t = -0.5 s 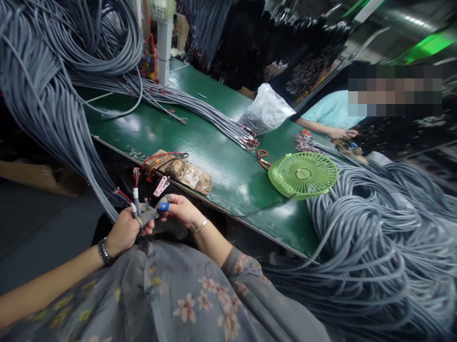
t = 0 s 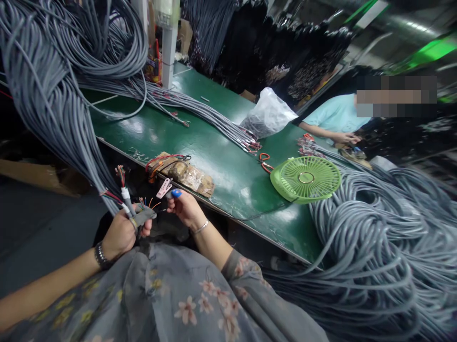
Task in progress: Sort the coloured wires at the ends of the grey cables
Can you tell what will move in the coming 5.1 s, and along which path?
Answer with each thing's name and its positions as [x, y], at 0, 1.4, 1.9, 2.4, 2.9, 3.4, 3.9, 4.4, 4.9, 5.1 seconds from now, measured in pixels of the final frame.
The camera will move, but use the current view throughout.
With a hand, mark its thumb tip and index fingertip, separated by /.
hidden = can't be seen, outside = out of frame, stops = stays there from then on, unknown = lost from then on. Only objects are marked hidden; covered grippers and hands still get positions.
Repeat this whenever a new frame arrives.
bunch of grey cable ends with coloured wires: [131, 207] [128, 200] [135, 205] [123, 203] [135, 206] [133, 210] [162, 222] [153, 223] [119, 209] [134, 208]
left hand: [157, 212]/[149, 219] [156, 204]/[150, 207] [159, 207]/[151, 215] [148, 201]/[142, 205] [153, 204]/[147, 211] [156, 206]/[155, 208] [162, 237]/[177, 222] [164, 231]/[166, 228] [142, 206]/[140, 208] [153, 209]/[150, 211]
right hand: [166, 187]/[170, 198] [169, 179]/[164, 193] [169, 174]/[160, 185] [166, 176]/[159, 187] [168, 177]/[159, 186] [171, 190]/[169, 198] [159, 229]/[162, 229] [173, 221]/[166, 224] [145, 227]/[144, 231] [143, 232]/[144, 235]

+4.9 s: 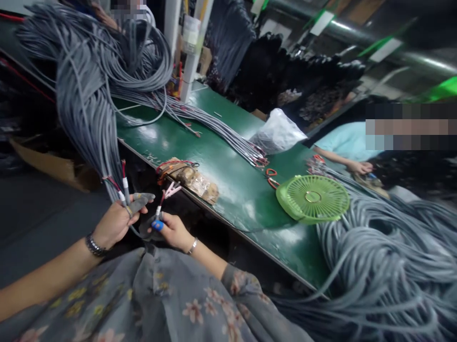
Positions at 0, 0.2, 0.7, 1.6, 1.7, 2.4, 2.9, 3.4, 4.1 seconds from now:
bunch of grey cable ends with coloured wires: [129, 202] [142, 204] [142, 207] [148, 215] stops
left hand: [151, 202]/[148, 204] [160, 207]/[157, 209] [164, 208]/[152, 218] [168, 224]/[151, 232] [169, 224]/[152, 233] [166, 222]/[155, 232] [165, 218]/[153, 226] [160, 218]/[153, 225] [168, 219]/[152, 229]
right hand: [150, 223]/[148, 229] [148, 227]/[148, 232] [147, 224]/[154, 230] [156, 213]/[159, 209] [154, 214]/[158, 211] [155, 211]/[161, 211] [158, 207]/[165, 212] [160, 212]/[162, 210] [159, 212]/[165, 213]

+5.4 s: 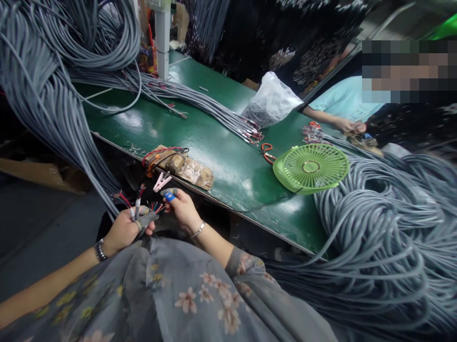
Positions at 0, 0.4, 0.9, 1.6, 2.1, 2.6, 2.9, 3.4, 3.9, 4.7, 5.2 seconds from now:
bunch of grey cable ends with coloured wires: [138, 214] [139, 214] [137, 213] [135, 211] [129, 209] [133, 201] [138, 197] [135, 203] [137, 197] [132, 198] [138, 198]
left hand: [161, 217]/[151, 224] [163, 217]/[145, 227] [161, 215]/[145, 226] [156, 212]/[149, 218] [152, 207]/[143, 216] [157, 208]/[146, 215] [161, 205]/[147, 212] [159, 210]/[147, 217] [161, 202]/[151, 212] [155, 203]/[146, 210] [159, 201]/[150, 209]
right hand: [158, 193]/[163, 198] [141, 210]/[156, 209] [149, 208]/[152, 207] [152, 206]/[160, 195] [156, 206]/[161, 198] [162, 170]/[154, 185] [162, 168]/[157, 182] [166, 168]/[160, 184] [162, 169]/[158, 182] stops

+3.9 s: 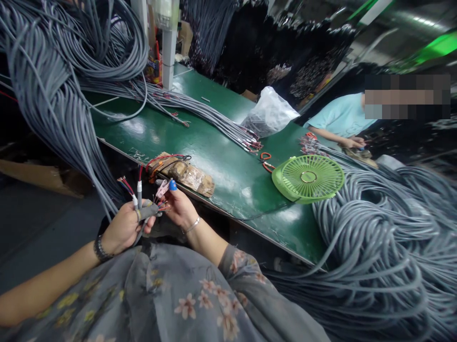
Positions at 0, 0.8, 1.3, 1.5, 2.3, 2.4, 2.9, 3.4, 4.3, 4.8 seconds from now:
bunch of grey cable ends with coloured wires: [140, 202] [136, 203] [141, 203] [138, 205] [138, 202] [138, 202] [131, 205] [133, 204] stops
left hand: [164, 208]/[153, 217] [158, 208]/[148, 216] [162, 207]/[152, 215] [160, 211]/[151, 218] [160, 206]/[151, 213] [160, 205]/[151, 213] [155, 208]/[147, 213] [157, 206]/[148, 209] stops

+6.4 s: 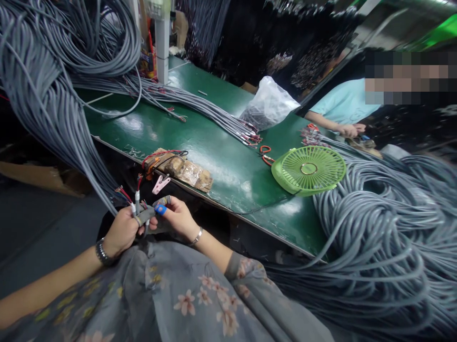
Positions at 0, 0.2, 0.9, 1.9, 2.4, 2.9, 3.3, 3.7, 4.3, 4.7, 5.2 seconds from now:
bunch of grey cable ends with coloured wires: [138, 210] [142, 213] [132, 211] [131, 202] [137, 199] [138, 197] [135, 201] [133, 200] [135, 198] [131, 202] [136, 198]
left hand: [160, 215]/[146, 220] [159, 223]/[143, 224] [157, 209]/[146, 216] [155, 209]/[147, 213] [159, 207]/[152, 211] [159, 206]/[152, 210] [159, 209]/[149, 214] [155, 207]/[148, 210] [158, 205]/[151, 208] [156, 207]/[148, 211] [158, 203]/[151, 207]
right hand: [153, 208]/[158, 207] [145, 208]/[155, 208] [143, 204]/[155, 207] [162, 172]/[153, 188] [161, 172]/[153, 184] [160, 172]/[153, 184] [162, 170]/[156, 184] [163, 172]/[157, 185] [164, 169]/[153, 181] [162, 170]/[156, 184] [163, 168]/[151, 180]

